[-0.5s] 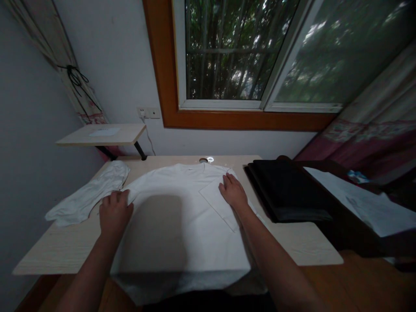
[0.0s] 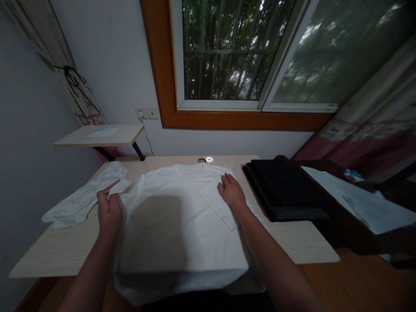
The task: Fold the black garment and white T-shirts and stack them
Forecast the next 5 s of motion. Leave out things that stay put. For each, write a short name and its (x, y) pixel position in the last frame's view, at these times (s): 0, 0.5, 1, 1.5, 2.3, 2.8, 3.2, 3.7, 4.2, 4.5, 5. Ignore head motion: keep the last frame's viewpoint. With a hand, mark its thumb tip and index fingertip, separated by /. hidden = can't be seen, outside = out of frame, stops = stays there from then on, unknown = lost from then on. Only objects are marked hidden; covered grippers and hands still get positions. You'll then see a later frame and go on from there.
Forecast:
left hand: (115, 193)/(116, 186) (156, 220)/(161, 209) (133, 226)/(142, 211) (128, 225)/(138, 211) (126, 224)/(135, 219) (129, 223)/(136, 219) (145, 189)/(150, 187) (158, 174)/(161, 174) (153, 172)/(155, 172) (153, 172)/(154, 174) (151, 169)/(152, 171)
right hand: (221, 184)/(222, 176) (221, 184)/(222, 176) (221, 184)/(222, 176) (186, 188)/(187, 186) (174, 196)/(175, 184) (181, 193)/(181, 186) (182, 198)/(181, 189) (184, 197)/(183, 187) (183, 197)/(180, 190) (183, 197)/(180, 190) (182, 197)/(178, 192)

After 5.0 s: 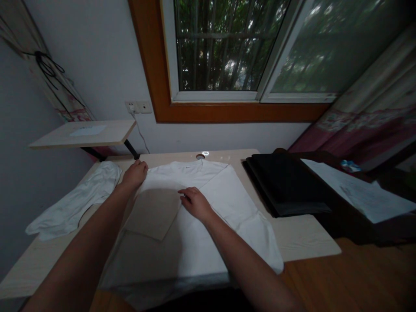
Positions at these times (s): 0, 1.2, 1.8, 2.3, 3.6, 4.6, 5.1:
left hand: (147, 169)/(147, 170) (156, 177)/(159, 172) (160, 186)/(157, 176) (163, 185)/(157, 175) (167, 176)/(165, 167) (156, 182)/(157, 172) (156, 183)/(157, 173)
right hand: (181, 198)/(177, 193) (183, 199)/(177, 195) (182, 199)/(177, 194) (213, 180)/(210, 175) (212, 173)/(212, 164) (213, 174)/(214, 165) (229, 187)/(225, 178)

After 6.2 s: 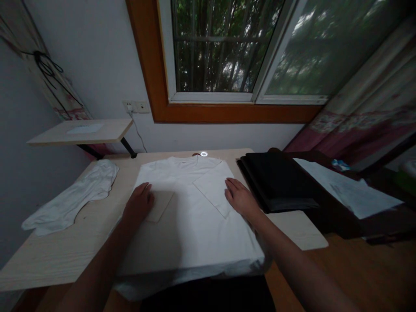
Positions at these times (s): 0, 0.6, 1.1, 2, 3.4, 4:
white T-shirt: (189, 210) (188, 200) (188, 196) (187, 194) (185, 192) (184, 189)
left hand: (152, 194)/(153, 185) (154, 181)/(155, 173) (155, 175)/(155, 168) (154, 177)/(154, 168) (149, 183)/(150, 174) (151, 173)/(152, 166)
right hand: (227, 190)/(225, 181) (222, 177)/(221, 170) (220, 172)/(219, 165) (219, 168)/(218, 161) (216, 175)/(216, 168) (214, 167)/(214, 161)

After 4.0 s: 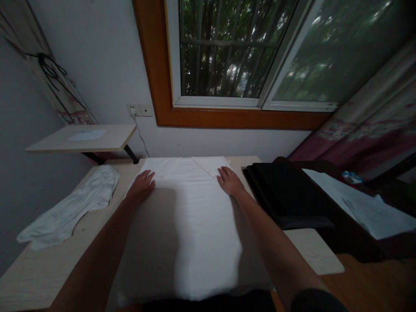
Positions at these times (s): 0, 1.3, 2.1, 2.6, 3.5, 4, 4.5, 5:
white T-shirt: (187, 199) (188, 204) (186, 207) stops
left hand: (153, 182)/(154, 174) (136, 204)/(138, 195) (164, 202)/(165, 191) (141, 212)/(143, 200) (138, 215)/(141, 203) stops
right hand: (219, 177)/(219, 170) (238, 192)/(233, 184) (210, 197)/(208, 187) (237, 202)/(233, 194) stops

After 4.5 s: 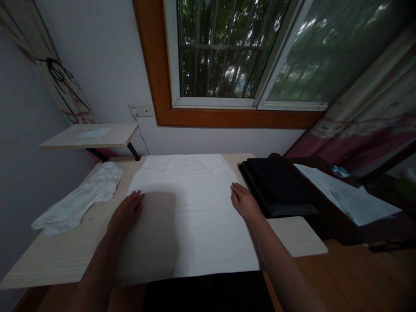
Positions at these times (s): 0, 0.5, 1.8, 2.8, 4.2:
left hand: (141, 205)/(144, 195) (141, 204)/(145, 195) (152, 178)/(152, 170) (134, 182)/(132, 177) (127, 200)/(127, 195)
right hand: (233, 194)/(230, 187) (233, 194)/(229, 187) (220, 173)/(219, 168) (233, 178)/(235, 174) (244, 197)/(244, 190)

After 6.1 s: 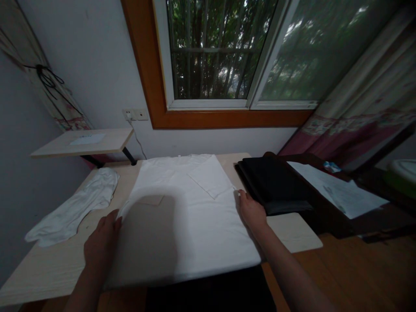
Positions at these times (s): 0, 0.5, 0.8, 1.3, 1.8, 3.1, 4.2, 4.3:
white T-shirt: (180, 214) (181, 214) (181, 215) (182, 219) (183, 218) (173, 217) (155, 218) (155, 218)
left hand: (119, 220)/(118, 212) (130, 200)/(128, 196) (129, 203)/(127, 200) (125, 215)/(125, 208) (142, 208)/(145, 200) (190, 168)/(182, 158) (141, 171)/(139, 168) unknown
right hand: (243, 199)/(241, 193) (234, 188)/(233, 182) (235, 191)/(234, 184) (240, 199)/(237, 191) (232, 189)/(236, 184) (201, 200)/(197, 191) (181, 195)/(179, 189) (184, 195)/(185, 186)

